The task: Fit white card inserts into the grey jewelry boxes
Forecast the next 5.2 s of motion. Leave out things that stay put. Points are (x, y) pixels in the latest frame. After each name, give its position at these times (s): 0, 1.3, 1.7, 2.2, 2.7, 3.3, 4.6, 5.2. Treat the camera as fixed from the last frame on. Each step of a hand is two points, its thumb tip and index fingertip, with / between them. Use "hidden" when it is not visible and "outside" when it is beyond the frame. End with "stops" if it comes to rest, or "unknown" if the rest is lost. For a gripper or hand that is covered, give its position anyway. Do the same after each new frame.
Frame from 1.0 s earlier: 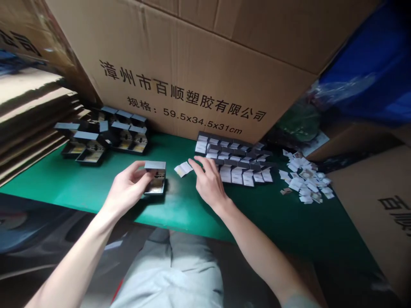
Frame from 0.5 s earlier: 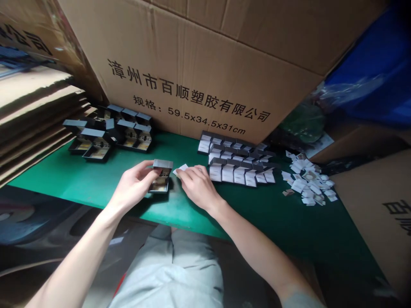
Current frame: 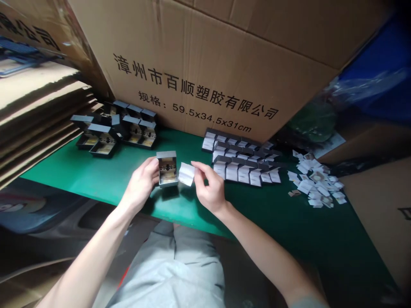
grey hinged jewelry box: (167, 169) (179, 176) (179, 175) (179, 176) (178, 178) (175, 181) (176, 185) (171, 184)
white creased liner card: (186, 174) (180, 179) (179, 177) (178, 177) (179, 178) (177, 181) (179, 183) (174, 184)
left hand: (161, 158)/(166, 160) (182, 179)/(181, 162) (182, 176)/(178, 159) (183, 176)/(180, 162) (180, 173)/(181, 168) (180, 173)/(178, 172) (182, 178)/(177, 179) (175, 175)/(172, 173)
right hand: (198, 172)/(190, 165) (188, 177)/(189, 166) (186, 176)/(189, 166) (186, 175)/(190, 173) (185, 178)/(185, 182) (179, 186)/(180, 194) (193, 181)/(193, 194) (191, 181)/(198, 198)

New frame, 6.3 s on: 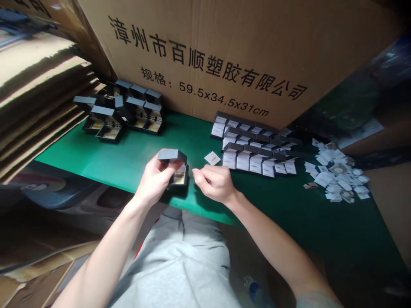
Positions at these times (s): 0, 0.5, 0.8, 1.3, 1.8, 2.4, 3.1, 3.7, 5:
grey hinged jewelry box: (175, 169) (176, 167) (177, 168) (175, 173) (179, 165) (183, 169) (182, 165) (182, 166) (186, 170)
left hand: (184, 160)/(179, 158) (186, 161)/(178, 160) (190, 166)/(180, 155) (188, 170)/(180, 158) (184, 163)/(188, 151) (173, 154)/(191, 154) (173, 154)/(187, 152) (175, 155)/(187, 152) (177, 158)/(191, 156)
right hand: (195, 170)/(206, 187) (195, 170)/(206, 187) (196, 170)/(207, 187) (194, 171)/(196, 183) (181, 185)/(183, 165) (180, 191)/(184, 177) (181, 185)/(183, 177) (181, 186)/(185, 182) (181, 187)/(182, 183)

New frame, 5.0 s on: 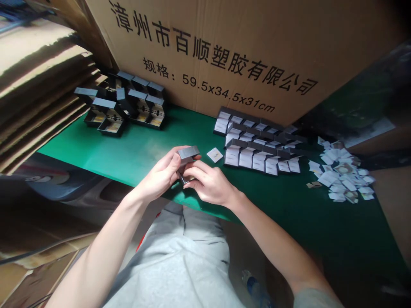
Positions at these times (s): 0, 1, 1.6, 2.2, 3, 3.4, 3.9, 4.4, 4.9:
grey hinged jewelry box: (187, 165) (187, 165) (185, 162) (187, 165) (184, 163) (186, 168) (193, 174) (196, 176) (196, 175)
left hand: (179, 153)/(193, 151) (180, 153)/(191, 150) (177, 149)/(191, 150) (178, 151)/(192, 154) (175, 148)/(191, 151) (180, 153)/(194, 151) (190, 155)/(198, 160) (193, 158)/(198, 166) (193, 158)/(196, 166)
right hand: (183, 182)/(184, 178) (183, 182)/(182, 181) (182, 182)/(185, 179) (180, 185)/(186, 177) (182, 185)/(186, 175) (194, 171)/(193, 175) (192, 178)/(198, 187) stops

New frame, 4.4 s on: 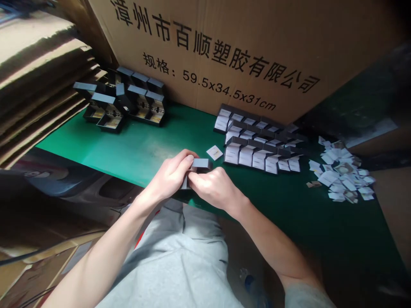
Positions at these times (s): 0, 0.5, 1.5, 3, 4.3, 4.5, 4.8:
grey hinged jewelry box: (195, 173) (195, 172) (187, 164) (177, 155) stops
white creased liner card: hidden hidden (183, 165) (177, 158) stops
white card with gold logo: (215, 152) (215, 152) (215, 152) (215, 152) (202, 155) (197, 157) (204, 153)
left hand: (192, 155)/(197, 163) (193, 155)/(195, 164) (177, 147)/(186, 153) (173, 154)/(179, 143) (159, 136)/(178, 140) (162, 137)/(179, 140) (165, 136)/(181, 142)
right hand: (193, 176)/(195, 184) (193, 176)/(196, 184) (185, 179)/(184, 177) (204, 159)/(198, 163) (210, 153)/(203, 142) (204, 156)/(204, 141) (204, 157)/(204, 140)

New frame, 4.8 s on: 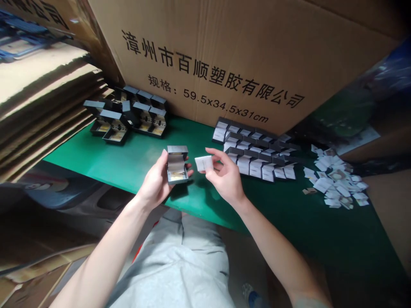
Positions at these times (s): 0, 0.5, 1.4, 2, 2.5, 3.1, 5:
grey hinged jewelry box: (177, 164) (179, 165) (188, 172) (190, 173) (194, 184) (193, 187) (192, 165)
white creased liner card: (177, 168) (178, 169) (186, 176) (189, 177) (193, 186) (193, 189) (192, 167)
white card with gold logo: (204, 163) (202, 160) (191, 169) (193, 167) (196, 174) (196, 179) (194, 156)
left hand: (168, 148)/(183, 153) (169, 149)/(185, 154) (184, 156)/(192, 164) (190, 160)/(194, 160) (194, 171)/(196, 174) (197, 175)/(202, 173) (194, 175)/(186, 151)
right hand: (204, 167)/(204, 151) (205, 163)/(213, 162) (197, 175)/(190, 174) (202, 170)/(193, 169) (202, 170)/(195, 162) (200, 173)/(191, 165) (263, 251)/(244, 245)

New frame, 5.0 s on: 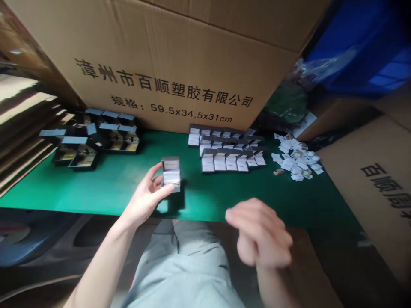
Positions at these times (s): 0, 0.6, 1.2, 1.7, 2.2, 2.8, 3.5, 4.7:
grey hinged jewelry box: (171, 175) (171, 175) (168, 174) (170, 173) (166, 169) stops
white creased liner card: (171, 177) (170, 177) (168, 177) (170, 176) (166, 172) (162, 171) hidden hidden
white card with gold logo: (171, 166) (170, 165) (168, 164) (170, 164) (164, 160) (162, 162) stops
white padded box insert: hidden hidden hidden (301, 160) (215, 154) (168, 173) stops
left hand: (173, 183)/(164, 163) (172, 182)/(165, 163) (171, 181)/(163, 163) (171, 180)/(164, 161) (170, 178)/(156, 158) (168, 182)/(148, 153) (163, 174)/(156, 153) (168, 181)/(154, 154)
right hand: (240, 231)/(223, 230) (280, 158)/(276, 152) (297, 161)/(290, 153) (299, 162)/(296, 158) (223, 158)/(223, 138) (180, 181)/(169, 174) (175, 183)/(165, 180) (175, 178)/(170, 174)

